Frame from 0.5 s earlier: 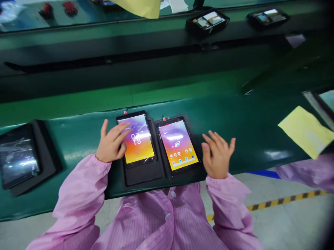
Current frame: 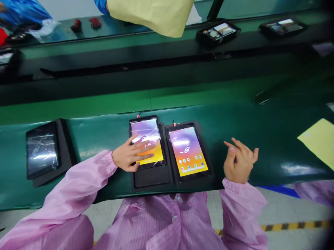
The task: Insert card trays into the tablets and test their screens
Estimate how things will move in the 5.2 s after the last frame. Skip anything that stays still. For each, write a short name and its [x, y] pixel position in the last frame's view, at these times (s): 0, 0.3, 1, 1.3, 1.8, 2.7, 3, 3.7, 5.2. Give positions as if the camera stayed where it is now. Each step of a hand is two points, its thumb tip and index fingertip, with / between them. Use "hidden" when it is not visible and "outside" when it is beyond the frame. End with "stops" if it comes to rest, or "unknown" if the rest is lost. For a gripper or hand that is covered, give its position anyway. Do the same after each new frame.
black tablet: [187, 151] [187, 151] [187, 151] [187, 151] [187, 151] [187, 151] [186, 149] [190, 123] [189, 77]
black foam pad: [189, 156] [189, 156] [189, 156] [189, 156] [189, 156] [189, 156] [187, 155] [191, 127] [194, 89]
orange card tray: [174, 124] [174, 124] [175, 125] [175, 124] [175, 123] [223, 128] stops
left hand: [140, 162]/[153, 156] [126, 123]/[127, 113] [190, 180]/[175, 159] [185, 175]/[174, 158] [185, 177]/[175, 159] [185, 176]/[175, 154] [183, 173]/[176, 155] [172, 156]/[153, 136] [116, 114]/[130, 116]
right hand: [231, 149]/[225, 143] [208, 125]/[203, 124] [174, 124]/[175, 125] [174, 122]/[176, 125] [174, 123]/[176, 123] [215, 132]/[217, 124] [178, 167]/[180, 148] [191, 146]/[215, 126] [160, 150]/[163, 132]

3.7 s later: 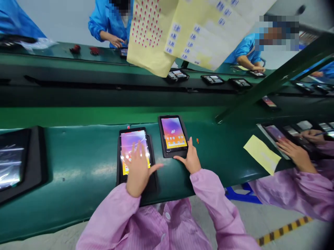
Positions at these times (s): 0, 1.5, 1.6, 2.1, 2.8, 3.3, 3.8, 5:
black tablet: [173, 133] [173, 98] stops
black tablet: [135, 151] [136, 149] [137, 148] [140, 143] [145, 148] [152, 149] [155, 161] [154, 163]
black foam pad: [174, 138] [176, 104] stops
white and red card tray: [128, 127] [129, 123] [130, 122] [126, 119] [136, 121] [151, 130] [157, 154] [157, 154]
left hand: [159, 160]/[143, 143] [115, 121]/[126, 123] [116, 120]/[127, 123] [115, 120]/[126, 120] [129, 120]/[134, 119] [148, 131]/[150, 131] [151, 162]/[154, 156] [153, 161]/[154, 156]
right hand: [174, 155]/[191, 137] [149, 154]/[152, 140] [149, 155]/[153, 141] [147, 144]/[153, 130] [150, 153]/[158, 137] [158, 134]/[155, 127] [160, 156]/[157, 158] [161, 156]/[157, 155]

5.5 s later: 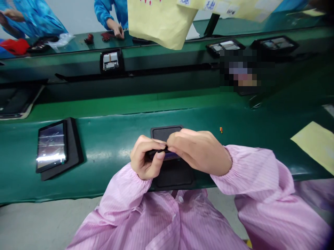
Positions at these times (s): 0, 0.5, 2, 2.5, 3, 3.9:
black tablet: [167, 153] [169, 148] [157, 132] [150, 130] stops
white and red card tray: [166, 147] [167, 139] [204, 136] stops
left hand: [163, 153]/[163, 146] [157, 148]/[159, 134] [127, 128]/[143, 119] [124, 139]/[135, 126] [124, 139]/[135, 125] [125, 136]/[134, 124]
right hand: [171, 148]/[167, 147] [174, 135]/[170, 137] [165, 162]/[161, 147] [138, 161]/[146, 138] [147, 146]/[154, 128] [146, 159]/[152, 142]

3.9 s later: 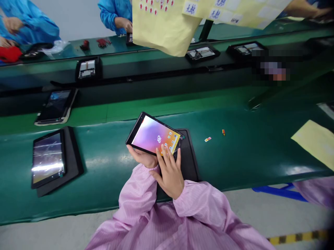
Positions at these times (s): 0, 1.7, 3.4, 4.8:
black tablet: [154, 138] hidden [190, 86] [190, 86]
black tablet: [49, 158] [49, 158] [134, 150] [177, 140]
black foam pad: [58, 162] [58, 162] [138, 157] [186, 153]
right hand: [151, 168]/[156, 149] [187, 196]/[204, 160] [140, 142]/[147, 128] [210, 143]/[210, 138]

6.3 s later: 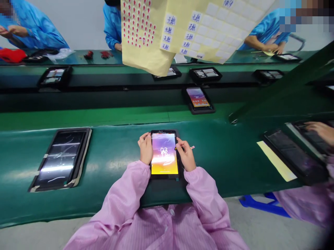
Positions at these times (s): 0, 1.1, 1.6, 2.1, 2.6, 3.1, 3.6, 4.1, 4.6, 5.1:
black tablet: [164, 153] [169, 144] [173, 152] [172, 157] [170, 156] [169, 156] [170, 156] [169, 153] [169, 154] [169, 145]
orange card tray: [176, 145] [202, 122] [188, 129] [169, 147] [168, 147] [166, 147] [167, 146] [167, 144] [166, 143] [164, 123]
left hand: [149, 135]/[152, 134] [147, 128]/[157, 123] [179, 142]/[180, 139] [160, 144]/[161, 145] [159, 145]/[160, 146] [157, 145]/[160, 147] [159, 145]/[161, 146] [158, 141]/[161, 144] [158, 139]/[160, 141] [139, 129]/[160, 128]
right hand: [177, 145]/[178, 147] [207, 123]/[211, 121] [196, 132]/[194, 130] [175, 148]/[172, 151] [174, 150]/[171, 153] [172, 151]/[169, 156] [172, 151]/[169, 150] [170, 146]/[169, 151] [170, 144]/[169, 148] [203, 133]/[192, 113]

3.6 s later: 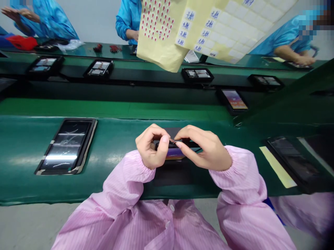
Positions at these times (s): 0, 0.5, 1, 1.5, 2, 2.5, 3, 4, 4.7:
black tablet: [175, 149] [174, 147] [174, 148] [173, 140] [168, 139] [169, 141] [166, 147] [165, 156] [165, 156]
black tablet: [66, 146] [66, 146] [66, 146] [66, 146] [66, 146] [66, 146] [66, 146] [128, 162] [154, 154]
foam pad with taped edges: [68, 148] [68, 148] [68, 148] [68, 148] [68, 148] [68, 148] [68, 148] [130, 165] [157, 156]
orange card tray: [173, 140] [172, 138] [171, 137] [170, 119] [163, 112] [165, 113] [161, 120] [162, 129] [162, 129]
white and red card tray: [194, 147] [194, 147] [194, 147] [194, 147] [194, 147] [194, 147] [194, 147] [193, 146] [187, 132]
left hand: [166, 137]/[168, 138] [166, 133]/[168, 136] [166, 131]/[167, 133] [146, 121]/[166, 122] [152, 125]/[167, 126] [153, 126]/[165, 128] [142, 131]/[153, 127] [123, 156]/[111, 146] [154, 139]/[145, 131]
right hand: [178, 144]/[176, 142] [177, 139]/[175, 144] [177, 137]/[175, 141] [210, 129]/[200, 110] [188, 142]/[186, 132] [184, 143]/[182, 133] [184, 143]/[180, 137] [194, 145]/[198, 146] [190, 132]/[192, 133]

